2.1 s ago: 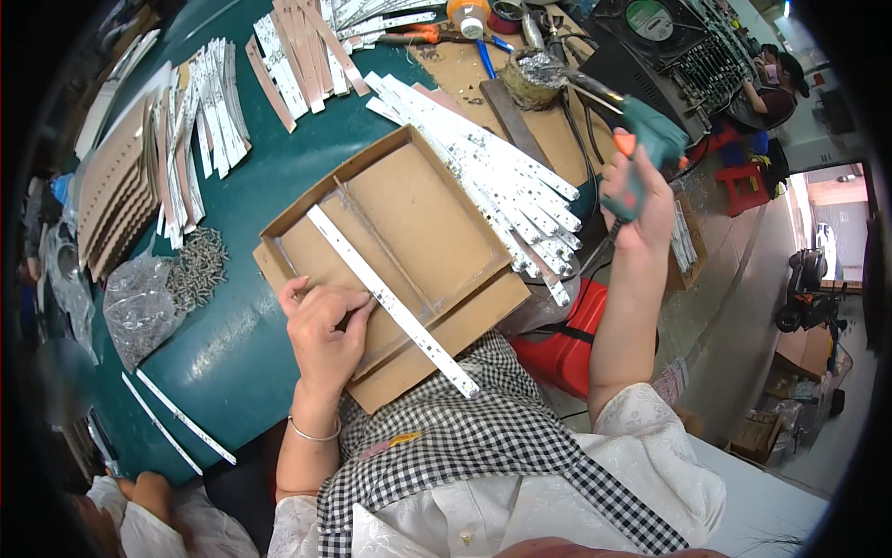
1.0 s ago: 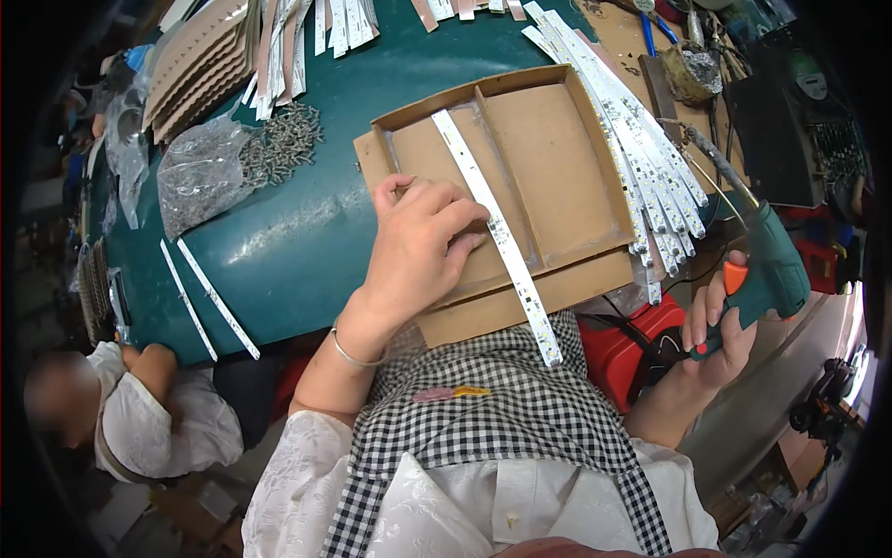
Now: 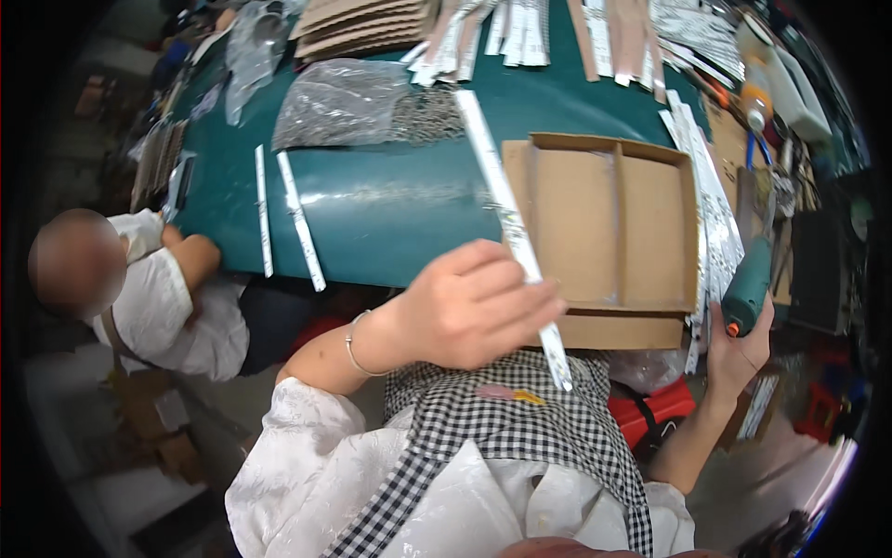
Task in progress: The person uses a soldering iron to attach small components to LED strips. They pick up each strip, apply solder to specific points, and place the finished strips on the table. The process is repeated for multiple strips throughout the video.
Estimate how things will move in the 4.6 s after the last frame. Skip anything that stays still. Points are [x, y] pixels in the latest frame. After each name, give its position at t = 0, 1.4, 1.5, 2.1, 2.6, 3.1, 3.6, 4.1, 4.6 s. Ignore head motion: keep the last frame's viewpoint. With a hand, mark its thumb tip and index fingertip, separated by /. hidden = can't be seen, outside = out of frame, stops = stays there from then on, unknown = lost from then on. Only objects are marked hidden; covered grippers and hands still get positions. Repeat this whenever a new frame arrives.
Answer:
green soldering gun: [754, 272] [787, 368] [766, 421] [675, 412] [729, 309] [668, 266] [682, 290] [709, 341] [692, 337]
white LED strip: [513, 230] [325, 228] stops
white LED strip: hidden [714, 246] [677, 259] [613, 265] [601, 262] stops
small electronic component: hidden hidden hidden hidden [583, 299] [618, 313] [629, 315] [586, 256] [583, 255]
left hand: [525, 318]/[551, 297] [495, 167]/[497, 156] [493, 171]/[496, 159] [487, 172]/[479, 165] [576, 314]/[568, 294] [604, 326]/[613, 318] [616, 318]/[623, 313] [570, 254]/[580, 248] [565, 250]/[580, 246]
right hand: [723, 302]/[758, 284] [723, 337]/[736, 343] [710, 357]/[723, 375] [615, 377]/[639, 384] [655, 342]/[680, 307] [622, 313]/[643, 290] [633, 320]/[652, 299] [666, 387]/[699, 333] [653, 386]/[681, 341]

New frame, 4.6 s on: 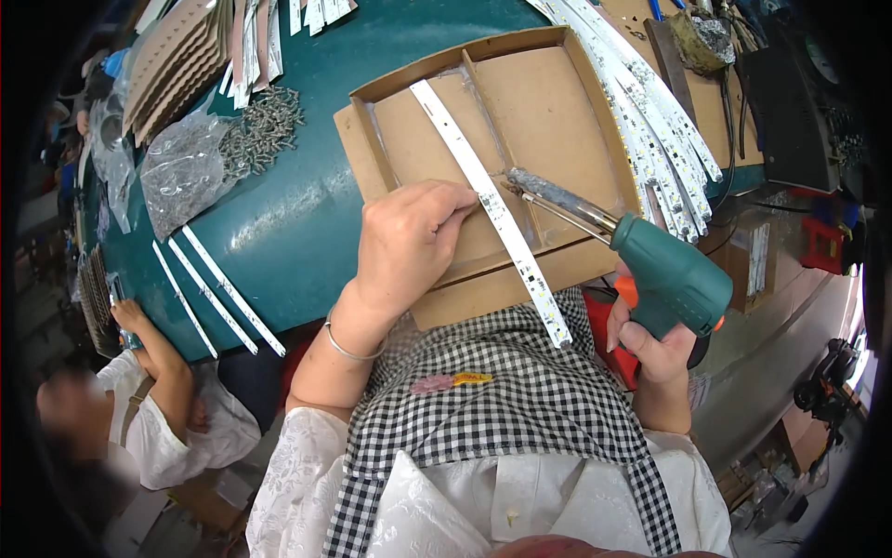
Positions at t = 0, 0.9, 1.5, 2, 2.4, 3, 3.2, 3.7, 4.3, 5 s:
green soldering gun: [652, 254] [650, 258] [641, 256] [640, 251] [640, 245] [737, 242] [772, 253] [807, 267] [747, 146] [827, 247]
white LED strip: [495, 209] [495, 209] [495, 209] [495, 209] [495, 209] [495, 209] [495, 209] [503, 211] [346, 217] [230, 289]
left hand: [455, 205]/[469, 194] [463, 201]/[470, 200] [465, 201]/[472, 197] [463, 201]/[474, 198] [463, 201]/[473, 199] [464, 203]/[475, 200] [465, 204]/[474, 201] [508, 292]/[541, 267] [434, 345]/[451, 320] [257, 321]/[259, 307]
right hand: [619, 328]/[639, 261] [613, 334]/[636, 270] [612, 329]/[627, 281] [615, 326]/[630, 275] [617, 323]/[630, 279] [696, 329]/[699, 251] [720, 333]/[728, 250] [734, 301]/[773, 249] [702, 186]/[725, 178] [763, 248]/[783, 230]

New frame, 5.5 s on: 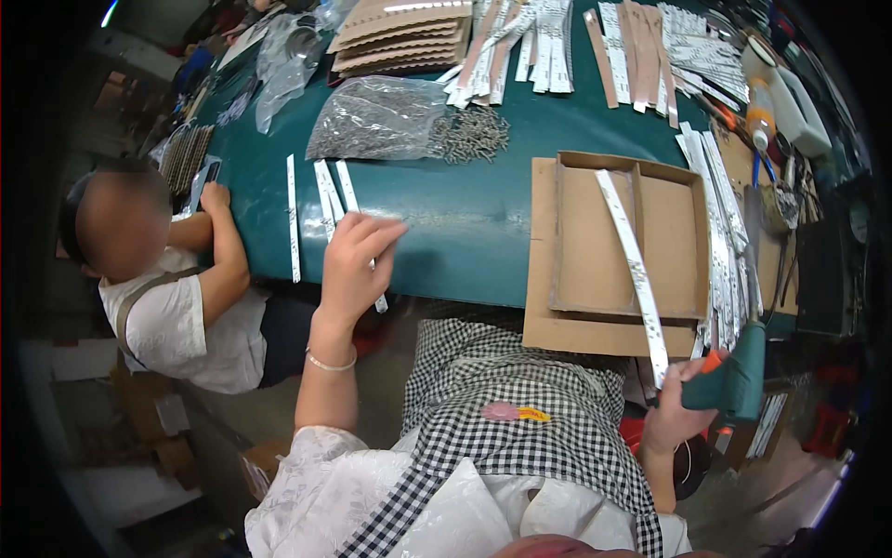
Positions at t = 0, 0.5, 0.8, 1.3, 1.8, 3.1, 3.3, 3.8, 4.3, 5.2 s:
green soldering gun: [748, 356] [706, 348] [711, 321] [732, 282] [684, 274] [681, 305] [665, 315] [649, 321] [649, 320] [705, 338]
white LED strip: [638, 272] [613, 279] [613, 279] [613, 279] [613, 279] [613, 279] [613, 279] [605, 284] [606, 283] [618, 279]
small electronic component: hidden hidden hidden [567, 221] [637, 319] [604, 275] stops
left hand: [390, 245]/[405, 230] [485, 157]/[481, 151] [485, 155]/[477, 147] [559, 211]/[565, 205] [636, 325]/[636, 308] [591, 275]/[596, 272] [591, 270]/[597, 267] stops
right hand: [671, 370]/[717, 346] [643, 376]/[677, 344] [649, 357]/[685, 317] [669, 326]/[696, 299] [637, 340]/[653, 301] [637, 352]/[657, 319] [629, 364]/[648, 327] [609, 374]/[629, 332] [608, 371]/[632, 328] [655, 385]/[676, 342]

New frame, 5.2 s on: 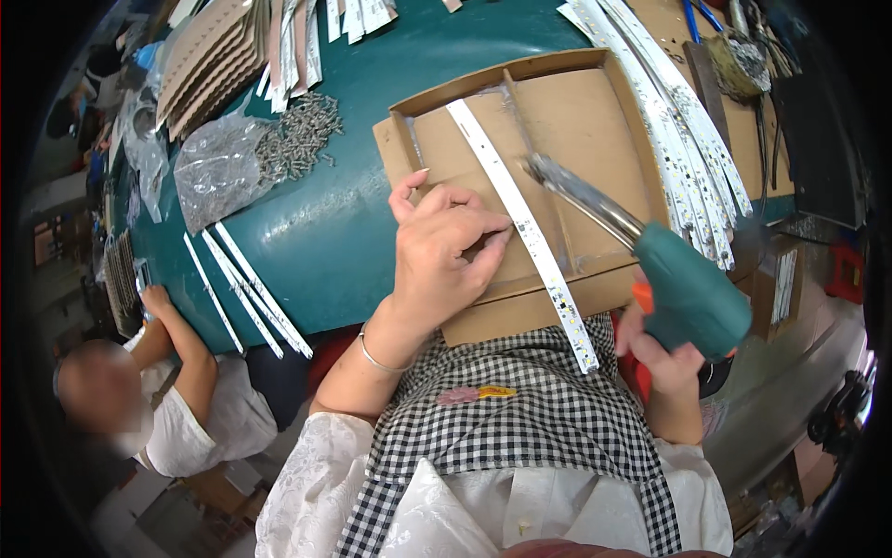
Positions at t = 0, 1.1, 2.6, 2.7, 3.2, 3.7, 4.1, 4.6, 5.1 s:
green soldering gun: [675, 268] [696, 284] [678, 278] [683, 279] [686, 275] [710, 264] [767, 278] [814, 341] [786, 196]
white LED strip: [528, 232] [528, 232] [528, 232] [528, 232] [528, 232] [528, 232] [528, 232] [532, 243] [481, 235]
left hand: [502, 232]/[506, 226] [498, 232]/[507, 230] [500, 232]/[502, 234] [501, 232]/[503, 234] [502, 231]/[503, 231] [504, 230]/[504, 233] [501, 233]/[504, 229] [543, 329]/[576, 302] [519, 342]/[549, 322]
right hand: [619, 343]/[638, 279] [658, 356]/[672, 280] [649, 355]/[665, 291] [659, 355]/[675, 284] [657, 354]/[671, 284] [673, 349]/[688, 268] [705, 360]/[720, 273] [744, 366]/[782, 312] [737, 213]/[761, 217]

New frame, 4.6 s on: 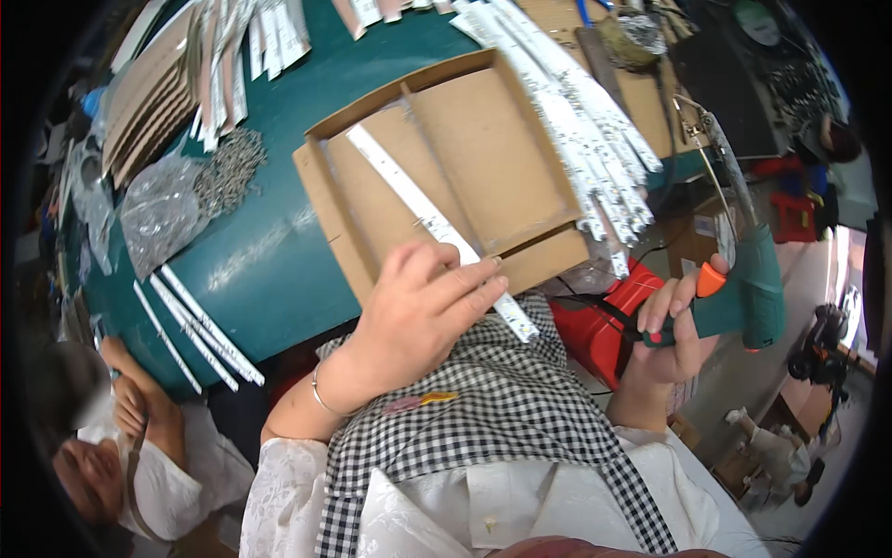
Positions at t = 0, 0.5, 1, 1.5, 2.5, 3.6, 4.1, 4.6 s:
green soldering gun: [757, 262] [700, 145] [719, 119] [780, 225] [566, 206] [546, 161] [557, 180] [558, 179]
white LED strip: [440, 230] [386, 225] [206, 349] [210, 317] stops
white LED strip: hidden hidden hidden [606, 81] [447, 211] [439, 221] stops
left hand: [471, 315]/[494, 279] [448, 328]/[470, 301] [263, 347]/[264, 332] [253, 339]/[257, 324] [271, 177]/[261, 184] [461, 274]/[457, 232] [473, 278]/[459, 254] [453, 273]/[452, 261]
right hand: [687, 306]/[715, 247] [652, 173]/[678, 172] [667, 152]/[689, 127] [692, 226]/[722, 211] [504, 293]/[524, 230] [479, 267]/[490, 196] [476, 258]/[484, 245] [472, 257]/[479, 240]

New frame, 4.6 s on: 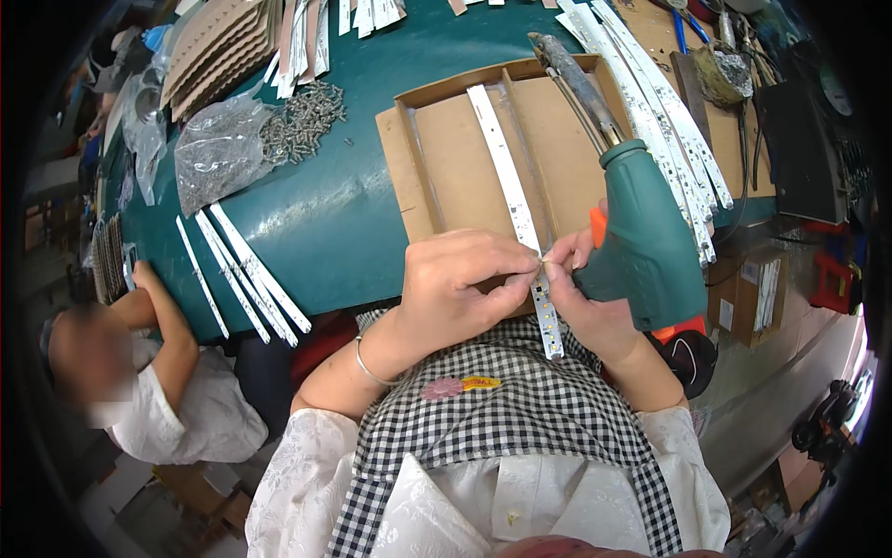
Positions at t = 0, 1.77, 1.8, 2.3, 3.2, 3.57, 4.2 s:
green soldering gun: [641, 202] [609, 212] [609, 211] [604, 209] [594, 207] stops
small electronic component: [541, 261] [512, 216] stops
left hand: [524, 272]/[527, 260] [496, 221]/[501, 219] [496, 221]/[501, 219] [495, 217]/[502, 212] [491, 220]/[498, 215] stops
right hand: [543, 259]/[554, 245] [551, 282]/[581, 236] [551, 282]/[581, 234] [550, 283]/[580, 233] [549, 290]/[576, 233] stops

